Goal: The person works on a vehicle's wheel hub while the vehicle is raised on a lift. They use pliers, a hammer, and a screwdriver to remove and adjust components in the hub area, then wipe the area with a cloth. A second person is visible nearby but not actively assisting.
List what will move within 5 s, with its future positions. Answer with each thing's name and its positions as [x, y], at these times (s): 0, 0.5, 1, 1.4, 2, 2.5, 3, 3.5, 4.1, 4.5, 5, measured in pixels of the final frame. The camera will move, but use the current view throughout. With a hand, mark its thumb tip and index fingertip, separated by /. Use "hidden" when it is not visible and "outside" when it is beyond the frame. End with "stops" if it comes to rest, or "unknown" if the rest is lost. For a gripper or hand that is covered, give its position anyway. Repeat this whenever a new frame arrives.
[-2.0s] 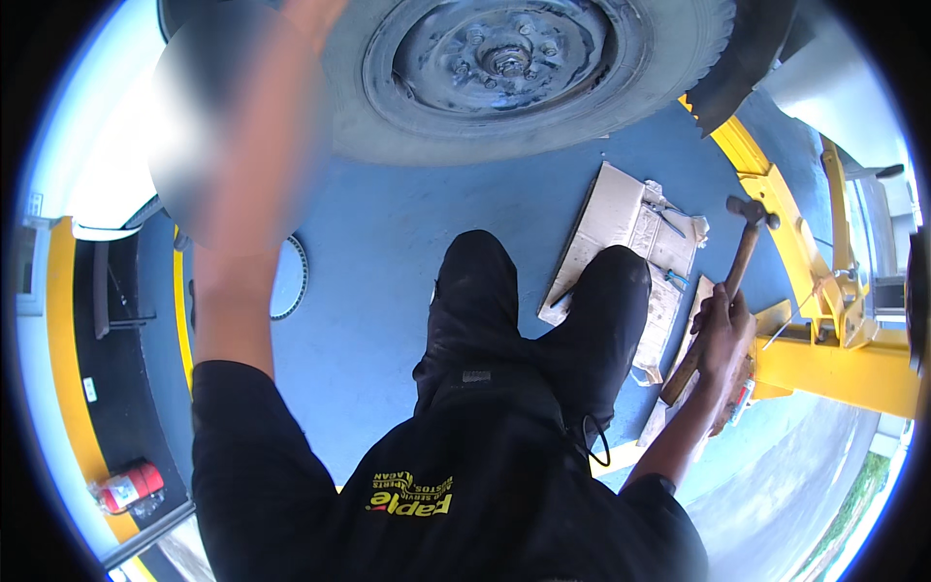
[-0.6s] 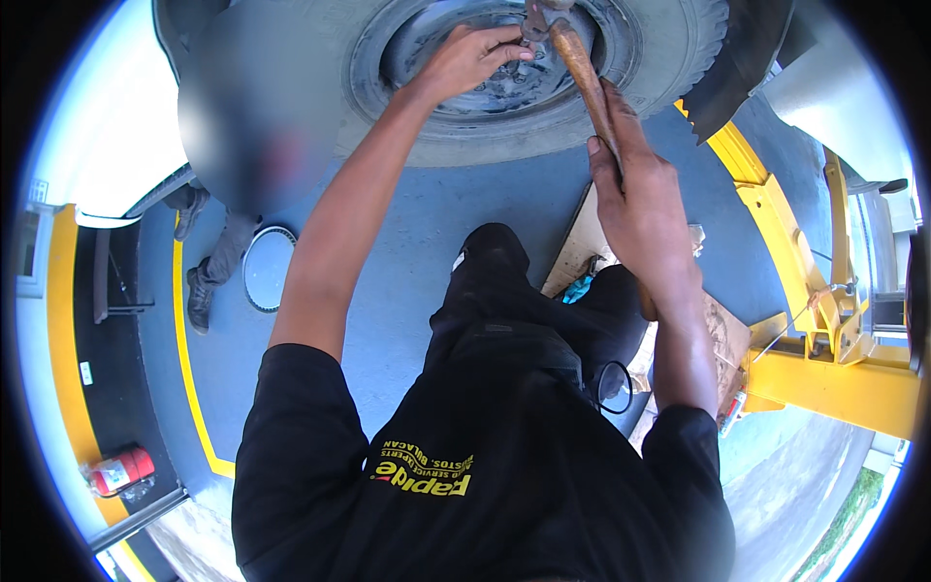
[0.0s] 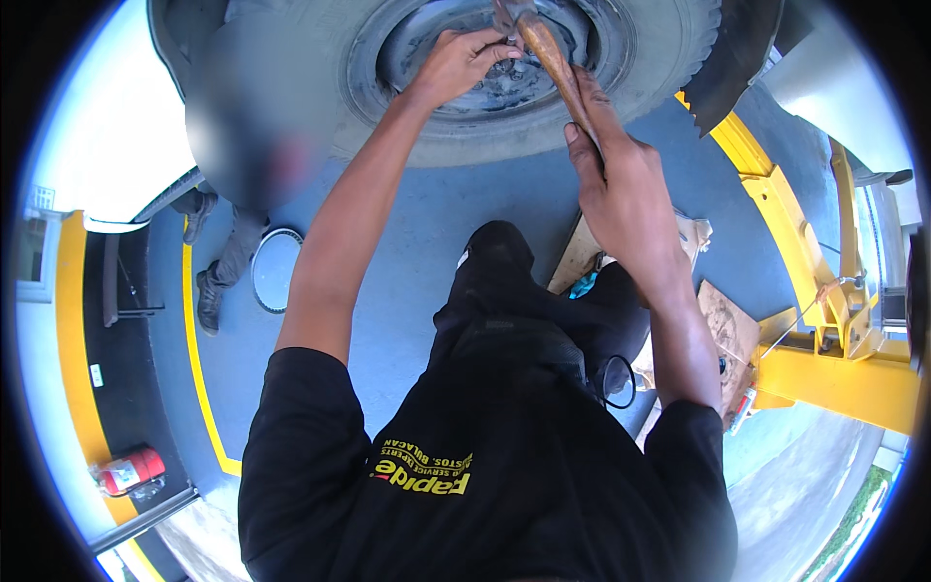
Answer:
ball-peen hammer with wooden handle: [579, 108] [611, 121] [629, 116] [625, 124] [632, 117] [653, 116] [647, 191] [673, 253] [646, 54] [586, 5] [575, 4]
slim metal screwdriver-like punch: [512, 44] [524, 43] [523, 42] [528, 44] [528, 44] [529, 43] [542, 91] [601, 216] [542, 3] stops
left hand: [518, 49]/[516, 42] [521, 51]/[519, 44] [527, 51]/[526, 42] [530, 52]/[526, 41] [532, 55]/[531, 42] [532, 51]/[532, 38] [549, 85]/[550, 78] [614, 207]/[609, 211] [542, 12]/[539, 6] stops
right hand: [577, 132]/[582, 70] [592, 125]/[601, 78] [600, 119]/[611, 74] [597, 121]/[607, 79] [604, 124]/[613, 83] [614, 117]/[632, 73] [639, 197]/[641, 179] [673, 264]/[678, 257] [645, 109]/[642, 119] [608, 61]/[611, 77] [599, 52]/[603, 69]

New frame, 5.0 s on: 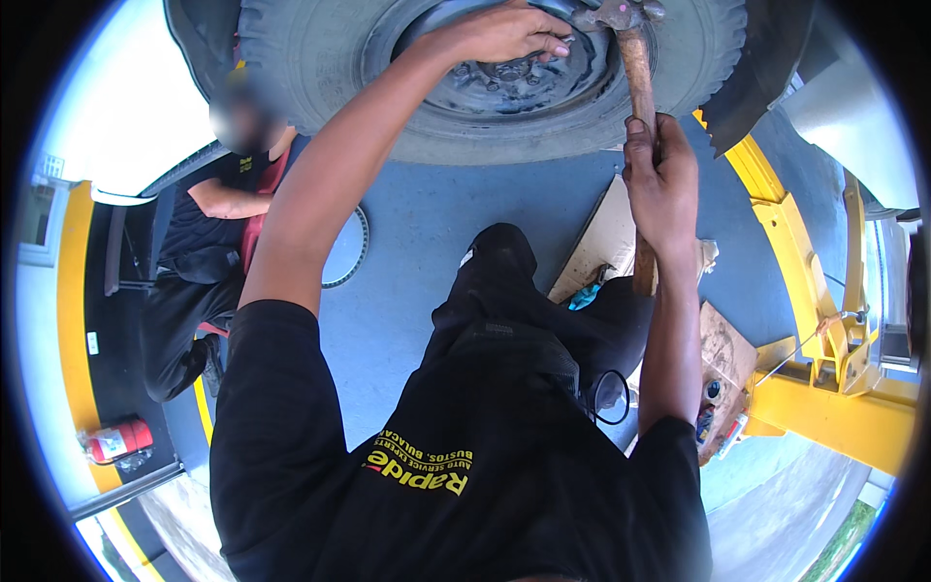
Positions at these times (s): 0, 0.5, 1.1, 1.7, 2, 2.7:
ball-peen hammer with wooden handle: [643, 124] [648, 165] [651, 186] [629, 268] [616, 295] [600, 296]
vehicle wheel with tire: [508, 65] [508, 65] [508, 65] [508, 65] [508, 65] [494, 99]
slim metal screwdriver-like punch: [563, 41] [567, 52] [561, 60] [601, 244] [575, 299] [549, 318]
left hand: [560, 45]/[563, 32] [562, 55]/[562, 46] [556, 62]/[552, 49] [610, 242]/[605, 245] [572, 300]/[569, 295] [193, 95]/[168, 83]
right hand: [636, 121]/[636, 139] [629, 139]/[633, 150] [629, 144]/[631, 165] [624, 248]/[625, 244] [598, 286]/[613, 276] [656, 192]/[664, 189]

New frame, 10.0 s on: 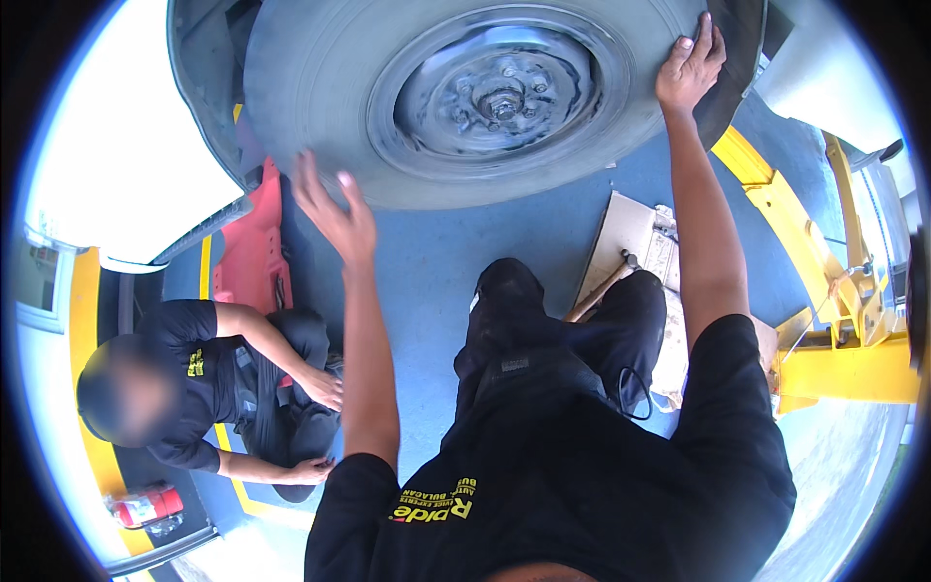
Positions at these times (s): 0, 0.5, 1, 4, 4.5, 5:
vehicle wheel with tire: [502, 106] [504, 102] [504, 104] [496, 104] [462, 98] [456, 91]
left hand: [344, 172]/[310, 152] [247, 147]/[259, 151] [256, 148]/[267, 150] [289, 42]/[256, 38] [228, 72]/[215, 60] unknown
right hand: [681, 36]/[705, 16] outside [716, 27]/[712, 28] unknown

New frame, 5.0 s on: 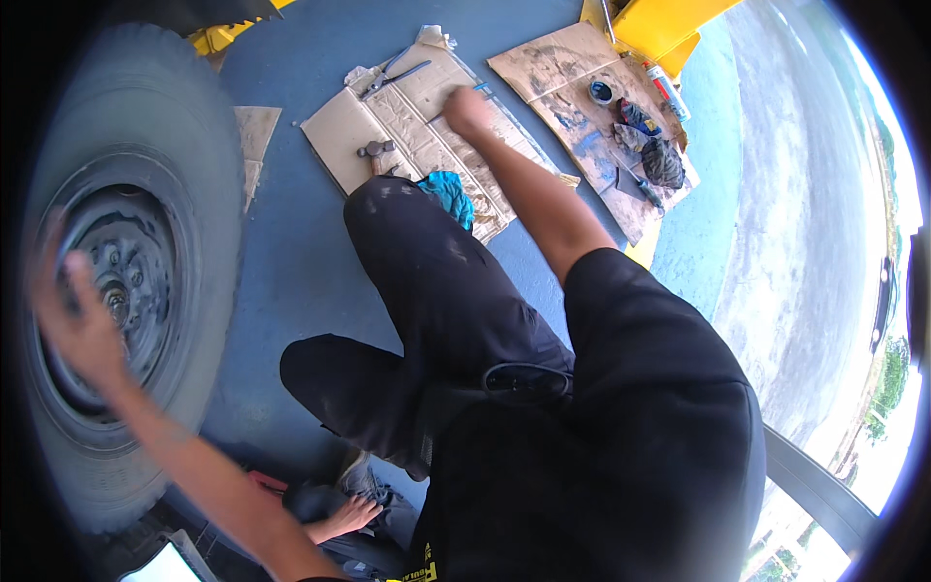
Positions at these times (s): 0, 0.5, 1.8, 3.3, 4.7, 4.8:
teal cloth rag: [449, 198] [449, 198] [296, 220] [241, 286] [254, 290] [259, 289]
small metal cotter pin: hidden hidden [277, 154] hidden [255, 280] [251, 275]
right hand: [448, 99]/[452, 100] [571, 100]/[572, 96] [289, 168]/[299, 162] [247, 265]/[251, 250] [258, 263]/[259, 262] [257, 261]/[258, 259]

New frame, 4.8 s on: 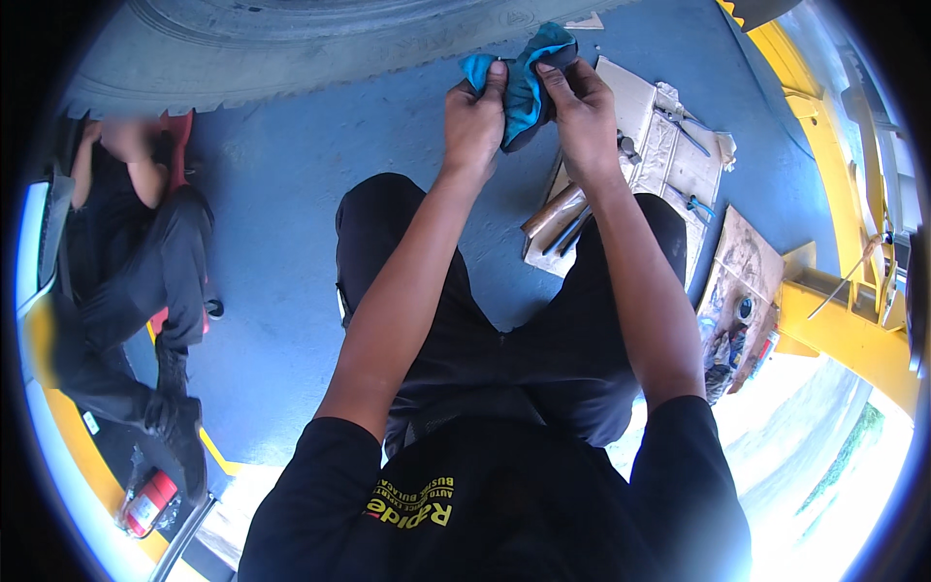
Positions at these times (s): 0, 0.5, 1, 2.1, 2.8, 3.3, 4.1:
teal cloth rag: [521, 81] [509, 88] [532, 110] [552, 141] [580, 154] [646, 176] hidden
small metal cotter pin: [500, 61] [520, 89] [539, 118] hidden [561, 153] [533, 162] [510, 170]
left hand: [500, 63]/[509, 79] [472, 72]/[494, 76] [530, 127]/[511, 115] [553, 191]/[544, 168] [556, 174]/[544, 164] [566, 187]/[571, 189] [502, 169]/[492, 157]
right hand: [541, 67]/[534, 65] [521, 92]/[529, 59] [552, 104]/[545, 96] [565, 146]/[560, 126] [600, 141]/[593, 118] [668, 139]/[659, 133] [644, 243]/[651, 235]

